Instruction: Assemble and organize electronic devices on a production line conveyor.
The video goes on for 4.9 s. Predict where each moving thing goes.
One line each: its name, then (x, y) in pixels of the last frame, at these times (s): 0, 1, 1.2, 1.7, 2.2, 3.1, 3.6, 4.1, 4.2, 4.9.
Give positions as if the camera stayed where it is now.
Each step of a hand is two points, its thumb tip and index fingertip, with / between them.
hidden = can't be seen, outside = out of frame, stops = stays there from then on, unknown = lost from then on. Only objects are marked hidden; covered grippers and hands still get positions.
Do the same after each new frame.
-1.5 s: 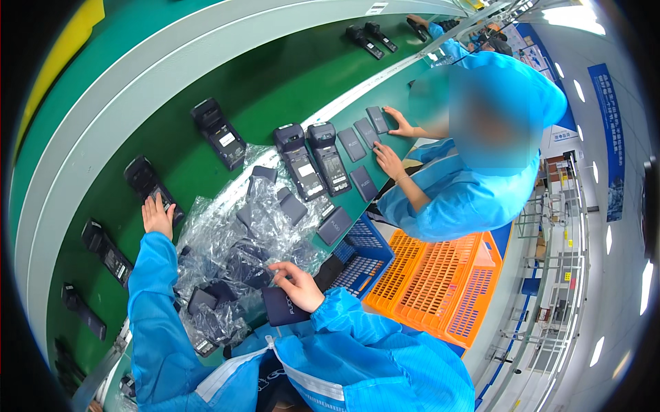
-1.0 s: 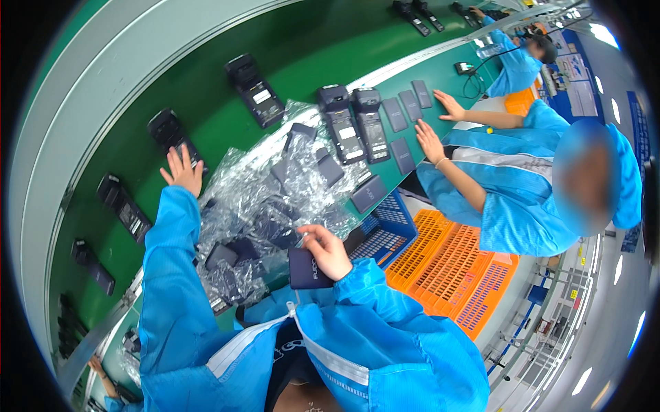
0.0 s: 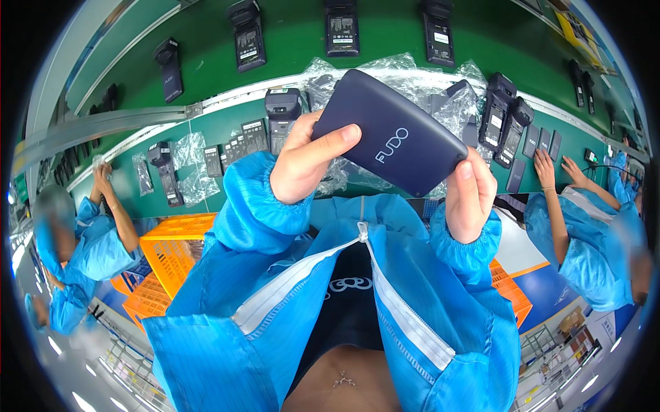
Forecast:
dark blue FUDO back cover: (390, 134) (318, 138) (312, 139) (410, 120) (541, 194) (551, 157) (552, 153) stops
left hand: (351, 128)/(370, 115) (267, 122)/(309, 108) (266, 129)/(304, 108) (384, 141)/(397, 119) (526, 195)/(528, 183) (549, 157)/(544, 154) (551, 153)/(546, 147) stops
right hand: (462, 167)/(440, 141) (410, 150)/(387, 129) (401, 147)/(378, 129) (465, 154)/(437, 129) (554, 200)/(551, 186) (555, 161)/(552, 157) (558, 157)/(553, 151) stops

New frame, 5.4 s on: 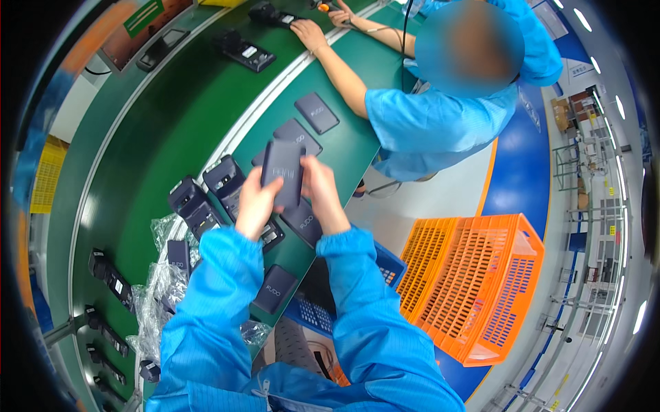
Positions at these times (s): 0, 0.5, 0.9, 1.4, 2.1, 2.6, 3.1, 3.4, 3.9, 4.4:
dark blue FUDO back cover: (283, 173) (214, 332) (167, 382) (190, 295) (198, 298) stops
dark blue FUDO back cover: hidden hidden (181, 382) (181, 382) (181, 382) (186, 376) (175, 395) (176, 390) (158, 410) outside
clear plastic bag: hidden hidden hidden (187, 383) (187, 383) (195, 371) (181, 376) (167, 396) (157, 311) (135, 293)
left hand: (284, 181)/(280, 173) (202, 334)/(202, 320) (163, 395)/(158, 380) (202, 398)/(192, 399) (195, 389)/(181, 387) (200, 391)/(187, 386) (178, 397)/(179, 385) (172, 399)/(170, 386) outside/(146, 402) outside
right hand: (309, 158)/(300, 167) (238, 326)/(244, 331) (176, 383)/(168, 370) (194, 312)/(196, 295) (199, 386)/(171, 376) (198, 378)/(179, 370) (169, 398)/(173, 395) outside (155, 363)/(137, 347) (204, 405)/(183, 402)

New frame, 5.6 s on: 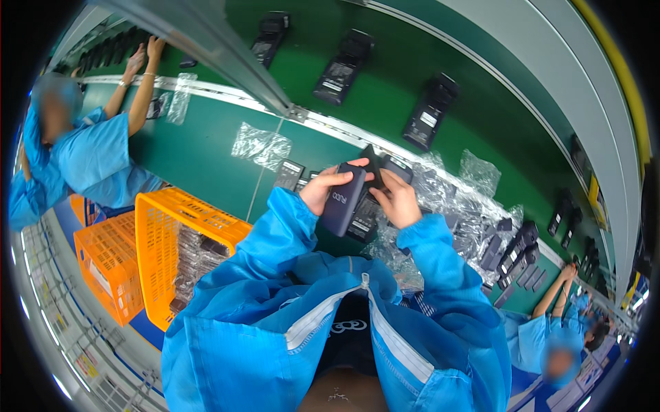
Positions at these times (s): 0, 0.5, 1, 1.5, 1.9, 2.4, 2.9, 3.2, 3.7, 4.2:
dark blue FUDO back cover: (342, 199) (326, 173) (325, 165) (326, 166) (333, 171) (339, 178) (382, 227) (410, 267) (494, 224) (403, 190)
dark blue FUDO back cover: hidden hidden hidden hidden hidden hidden hidden hidden (362, 251) (308, 203)
clear plastic bag: (480, 172) (480, 172) (480, 172) (480, 172) (480, 172) (477, 165) (472, 209) hidden hidden hidden
black battery: (370, 166) (425, 119) (409, 108) (408, 106) (399, 106) (387, 106) stops
left hand: (350, 174)/(366, 161) (315, 153)/(328, 141) (301, 141)/(318, 122) (306, 141)/(322, 125) (311, 145)/(328, 130) (312, 146)/(349, 133) (358, 187)/(404, 170) (402, 230)/(436, 231) (347, 238)/(413, 227) (266, 186)/(273, 162)
right hand: (374, 190)/(376, 169) (418, 135)/(426, 123) (400, 124)/(407, 101) (392, 129)/(403, 113) (387, 124)/(403, 102) (467, 171)/(469, 157) (441, 245)/(455, 219) (434, 260)/(446, 235) (499, 246)/(505, 203) (423, 200)/(412, 169)

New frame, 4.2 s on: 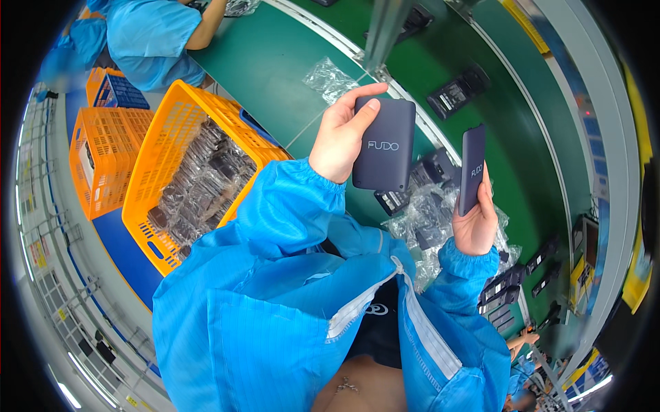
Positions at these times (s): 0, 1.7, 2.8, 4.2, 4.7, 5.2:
dark blue FUDO back cover: (472, 170) (443, 71) hidden (413, 48) stops
dark blue FUDO back cover: (384, 144) hidden (367, 8) outside outside outside
left hand: (378, 103)/(386, 89) (384, 29)/(388, 19) (375, 25)/(375, 7) (341, 7)/(333, 3) (349, 143)/(344, 116) (348, 142)/(340, 115)
right hand: (485, 185)/(482, 158) (421, 87)/(447, 92) (411, 84)/(434, 79) (417, 155)/(423, 141) (377, 174)/(394, 136) (399, 229)/(409, 216)

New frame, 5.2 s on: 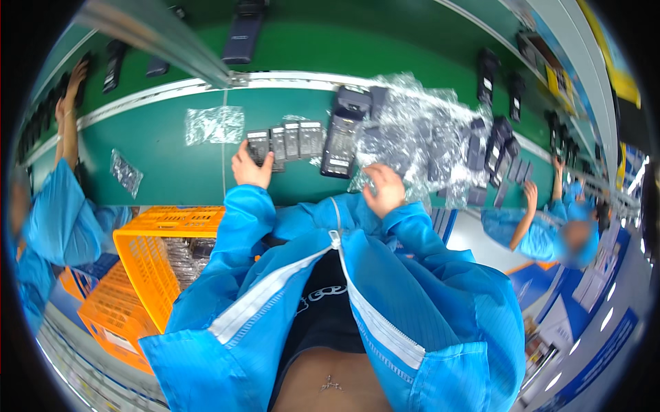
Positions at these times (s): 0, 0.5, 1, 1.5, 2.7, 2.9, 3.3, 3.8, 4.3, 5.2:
crumpled clear plastic bags: (412, 134) (412, 134) (412, 134) (417, 129) (445, 165) (453, 165) (452, 174) (457, 165) (457, 169) (457, 150)
left hand: (269, 156)/(243, 141) (343, 169)/(346, 146) (389, 149)/(397, 122) (346, 116)/(348, 112) (394, 172)/(398, 148) (397, 170)/(401, 146) (394, 172)/(397, 148) (382, 166)/(378, 136) (380, 159)/(374, 128) (387, 147)/(397, 148)
right hand: (368, 186)/(367, 170) (402, 202)/(416, 192) (429, 168)/(453, 148) (453, 160)/(454, 152) (460, 171)/(472, 154) (471, 171)/(489, 159) (486, 180)/(492, 170) (497, 173)/(495, 161) (485, 183)/(493, 179) (477, 171)/(483, 162)

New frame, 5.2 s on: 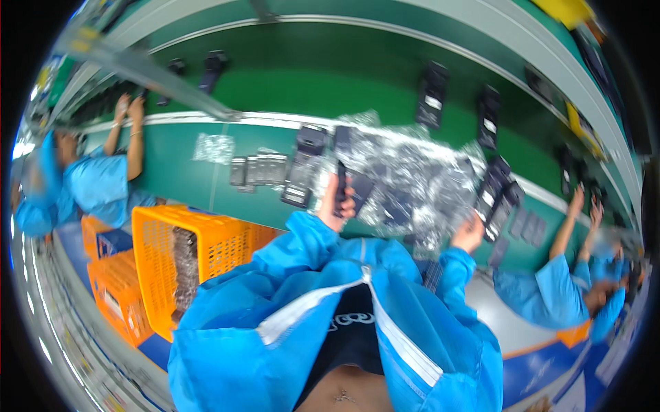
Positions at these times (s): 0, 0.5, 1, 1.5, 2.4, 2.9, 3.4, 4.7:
dark blue FUDO back cover: (340, 188) (353, 186) (317, 191) (316, 206) (355, 191) hidden hidden hidden
bunch of black batteries: (267, 169) (267, 169) (267, 169) (267, 169) (267, 169) (267, 169) (267, 169) (298, 159)
crumpled clear plastic bags: (454, 201) (453, 180) (471, 196) (466, 194) (454, 191) stops
clear plastic bag: (471, 157) (471, 157) (471, 157) (450, 125) hidden hidden hidden hidden
left hand: (332, 176)/(349, 180) (343, 174)/(356, 179) (308, 179)/(322, 184) (308, 195)/(315, 197) (341, 192)/(339, 179) (267, 176)/(244, 167) (264, 179)/(240, 173) (280, 140)/(299, 132)
right hand: (468, 223)/(475, 213) (452, 192)/(455, 184) (471, 203)/(479, 201) (439, 151)/(442, 135) (437, 208)/(441, 204) (307, 182)/(300, 168) (280, 186)/(271, 150) (335, 193)/(330, 164)

